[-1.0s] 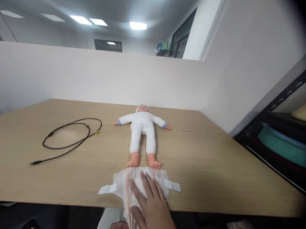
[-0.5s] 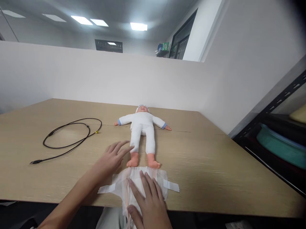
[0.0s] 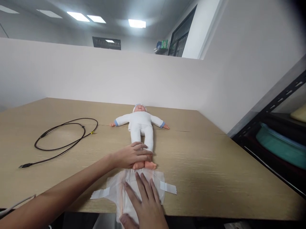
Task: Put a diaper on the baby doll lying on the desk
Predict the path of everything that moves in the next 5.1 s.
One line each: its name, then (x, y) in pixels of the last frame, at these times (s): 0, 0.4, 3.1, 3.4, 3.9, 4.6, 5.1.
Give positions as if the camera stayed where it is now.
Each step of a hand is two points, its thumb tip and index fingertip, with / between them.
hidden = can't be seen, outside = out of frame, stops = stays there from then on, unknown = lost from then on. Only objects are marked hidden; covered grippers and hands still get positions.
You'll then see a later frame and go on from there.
baby doll in white outfit: (141, 127) (141, 126) (134, 118) stops
white disposable diaper: (136, 198) (135, 193) (132, 146) (134, 147) (135, 145) stops
left hand: (142, 163)/(151, 161) (150, 159)/(156, 158) (142, 123)/(149, 115) (141, 124)/(147, 115) (140, 123)/(147, 114) stops
right hand: (125, 217)/(125, 184) (126, 208)/(127, 176) (129, 146)/(128, 138) (131, 146)/(130, 137) (136, 138)/(135, 133) (150, 135)/(149, 131) (153, 137)/(150, 132)

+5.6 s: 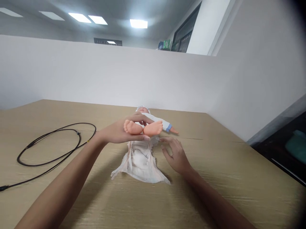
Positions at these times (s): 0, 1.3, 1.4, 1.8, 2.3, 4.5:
baby doll in white outfit: (143, 129) (142, 135) (142, 134) (140, 134) (143, 152) (143, 152)
white disposable diaper: (141, 160) (141, 160) (141, 160) (141, 160) (142, 168) (144, 155)
left hand: (150, 139)/(154, 127) (118, 176)/(129, 166) (118, 179)/(130, 166) (115, 170)/(130, 164) (122, 198)/(129, 178) (135, 127)/(133, 126)
right hand: (164, 146)/(161, 141) (167, 164)/(164, 167) (166, 164)/(163, 168) (167, 161)/(159, 165) (164, 186)/(152, 172) (156, 135)/(153, 138)

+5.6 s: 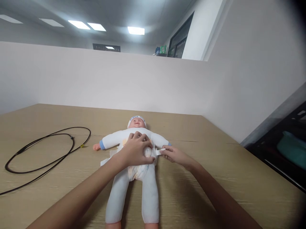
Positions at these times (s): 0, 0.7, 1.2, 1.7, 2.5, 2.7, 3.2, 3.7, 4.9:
left hand: (154, 159)/(153, 148) (152, 158)/(156, 138) (153, 158)/(154, 140) (153, 158)/(154, 141) (153, 157)/(154, 144) (153, 158)/(152, 146) (153, 158)/(151, 148) (153, 157)/(153, 146) (110, 152)/(112, 150)
right hand: (158, 151)/(165, 156) (154, 144)/(155, 150) (155, 144)/(157, 148) (158, 143)/(161, 149) (153, 144)/(153, 150) (152, 143)/(152, 149) (150, 145)/(152, 147) (151, 145)/(152, 147) (156, 143)/(156, 146)

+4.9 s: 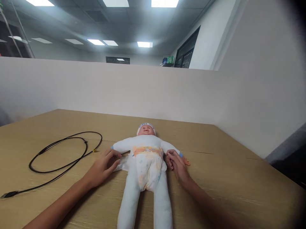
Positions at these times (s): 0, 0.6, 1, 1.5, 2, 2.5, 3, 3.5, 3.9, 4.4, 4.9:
left hand: (120, 160)/(122, 157) (121, 162)/(115, 164) (120, 151)/(115, 155) (128, 146)/(126, 148) (140, 145)/(136, 145) (139, 145)/(137, 147) (137, 148)/(137, 150) (139, 148)/(136, 151) (138, 148)/(136, 151) (139, 148)/(137, 149) (140, 149)/(137, 148)
right hand: (167, 153)/(167, 156) (137, 157)/(132, 154) (134, 159)/(127, 164) (135, 150)/(132, 148) (142, 143)/(138, 146) stops

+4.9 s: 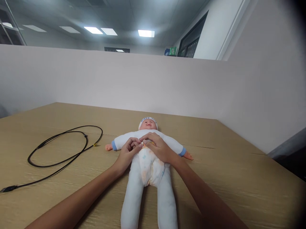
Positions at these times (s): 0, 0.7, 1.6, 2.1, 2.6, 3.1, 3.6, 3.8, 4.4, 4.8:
left hand: (142, 144)/(139, 143) (140, 146)/(142, 151) (134, 152)/(142, 147) (133, 142)/(137, 140) (136, 141)/(134, 147) (138, 140)/(133, 149) (137, 140)/(134, 147) (133, 139)/(132, 144) (135, 218)/(143, 216) (147, 190)/(140, 184)
right hand: (144, 140)/(139, 142) (145, 136)/(139, 141) (147, 135)/(140, 142) (148, 133)/(140, 137) (154, 131)/(150, 136) (155, 132)/(151, 137) (153, 133)/(150, 138) (153, 134)/(150, 138) outside (162, 204)/(158, 210)

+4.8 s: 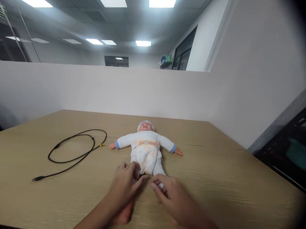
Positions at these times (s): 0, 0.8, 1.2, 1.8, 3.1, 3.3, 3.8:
left hand: (144, 176)/(139, 172) (143, 171)/(142, 170) (143, 169)/(138, 161) unknown
right hand: (154, 183)/(152, 187) (150, 171)/(149, 169) (152, 168)/(155, 163) (153, 168)/(155, 167) (153, 164)/(153, 167) (152, 160)/(150, 157) (153, 158)/(151, 160)

